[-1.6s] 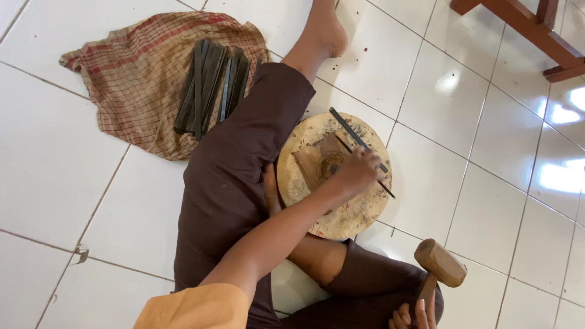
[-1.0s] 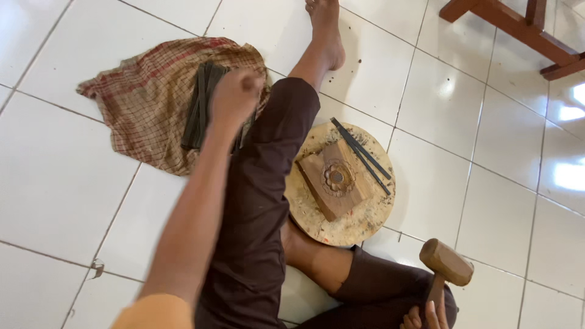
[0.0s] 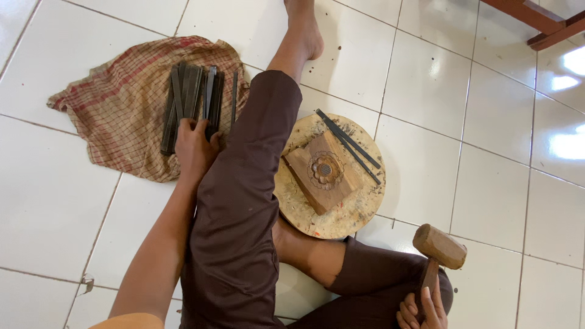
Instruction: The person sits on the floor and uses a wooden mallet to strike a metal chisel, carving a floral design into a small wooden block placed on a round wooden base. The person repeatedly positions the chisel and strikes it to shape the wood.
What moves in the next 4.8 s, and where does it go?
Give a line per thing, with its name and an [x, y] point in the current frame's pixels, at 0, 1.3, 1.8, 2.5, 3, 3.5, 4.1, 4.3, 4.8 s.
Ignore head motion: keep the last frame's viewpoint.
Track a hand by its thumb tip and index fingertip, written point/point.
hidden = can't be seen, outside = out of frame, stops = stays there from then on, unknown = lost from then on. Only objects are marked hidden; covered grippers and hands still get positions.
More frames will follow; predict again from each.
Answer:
left hand: [218, 134]/[206, 124] [208, 137]/[202, 126] [214, 131]/[212, 128] [221, 137]/[215, 118] [196, 135]/[198, 117] [219, 135]/[212, 115] [204, 122]/[193, 114] [185, 126]/[188, 112] [187, 124]/[188, 117]

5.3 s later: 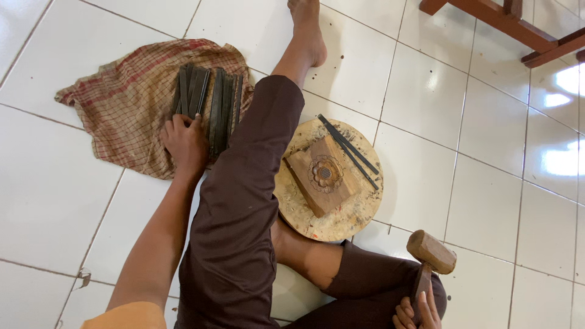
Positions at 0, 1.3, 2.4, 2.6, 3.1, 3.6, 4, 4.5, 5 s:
thin dark metal chisel: hidden hidden hidden hidden hidden [196, 119] [211, 125] [218, 118] hidden
shiny steel chisel: [202, 99] [201, 104] [199, 114] [198, 113] [200, 107] stops
left hand: [196, 119]/[196, 120] [199, 147]/[193, 122] [188, 150]/[188, 151] [185, 150]/[192, 150] [188, 160]/[188, 152] [182, 155]/[166, 151] [186, 151]/[168, 146] [225, 137]/[226, 121] [220, 127]/[208, 114]

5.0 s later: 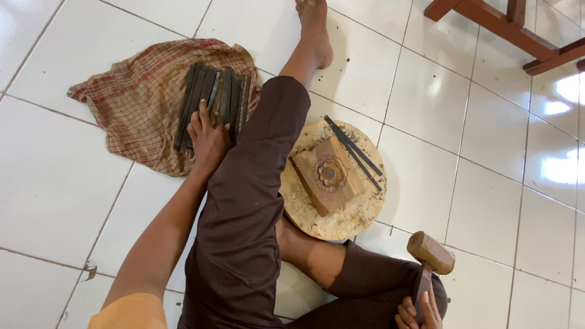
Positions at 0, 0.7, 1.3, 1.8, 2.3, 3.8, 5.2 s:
long flat steel chisel: hidden hidden [225, 96] [223, 97] [208, 73] [210, 132] hidden
left hand: [227, 126]/[216, 113] [233, 125]/[237, 115] [226, 133]/[227, 117] [209, 122]/[214, 108] [216, 90]/[217, 84] [198, 116]/[216, 115] [224, 126]/[223, 118]

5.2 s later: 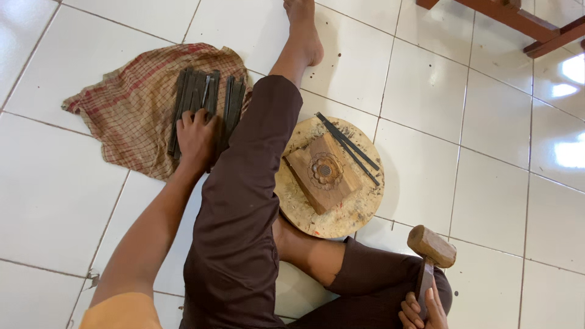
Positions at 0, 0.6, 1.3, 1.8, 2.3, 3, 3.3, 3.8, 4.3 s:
narrow metal carving chisel: hidden hidden hidden hidden hidden [201, 108] [201, 105] [216, 109] [273, 130]
left hand: [216, 129]/[214, 121] [209, 123]/[219, 116] [210, 115]/[208, 114] [191, 124]/[185, 103] [214, 114]/[207, 119] [206, 116]/[202, 116] [201, 106]/[197, 107] [215, 107]/[218, 99] [272, 133]/[271, 118]

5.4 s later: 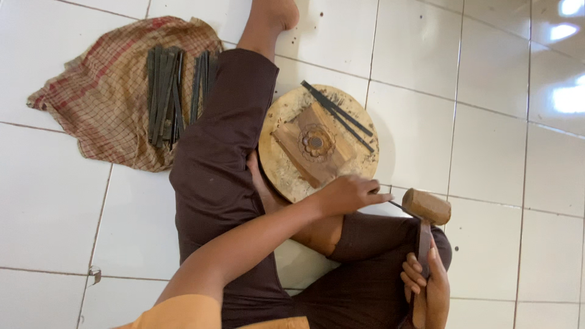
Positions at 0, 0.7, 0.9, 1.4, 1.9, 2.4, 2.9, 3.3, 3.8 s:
wooden mallet: [424, 227] [424, 221] [434, 224] [430, 235] [426, 243] [425, 248] [427, 247] [433, 245] [439, 233]
narrow metal carving chisel: [373, 190] [369, 176] [373, 178] [374, 175] [374, 177] [375, 178] [375, 176] [375, 175] [374, 169]
left hand: [370, 192]/[376, 194] [389, 195]/[383, 190] [387, 191]/[383, 187] [385, 185]/[380, 183] [386, 188]/[380, 186] [385, 189]/[378, 187] [385, 187]/[377, 184] [385, 184]/[376, 182] [386, 181]/[378, 178]
right hand: [430, 250]/[420, 231] [428, 246]/[423, 226] [426, 246]/[422, 241] [411, 254]/[405, 247] [411, 263]/[404, 254] [410, 265]/[401, 264] [409, 265]/[403, 262] [414, 261]/[407, 260] [417, 249]/[411, 250]

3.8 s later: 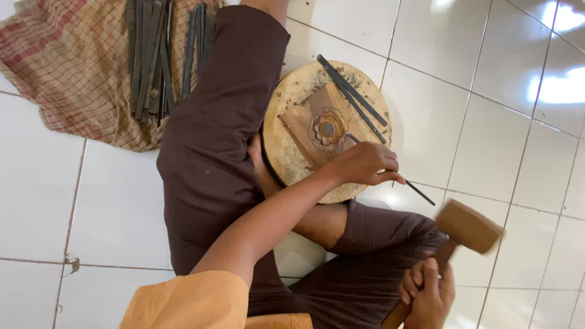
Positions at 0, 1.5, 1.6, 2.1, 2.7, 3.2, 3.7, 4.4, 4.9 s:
right hand: [427, 258]/[420, 258] [427, 256]/[421, 253] [435, 259]/[429, 258] [429, 257]/[425, 259] [431, 265]/[424, 262] [427, 261]/[420, 257] [431, 260]/[427, 257] [431, 254]/[424, 253] [435, 251]/[427, 248]

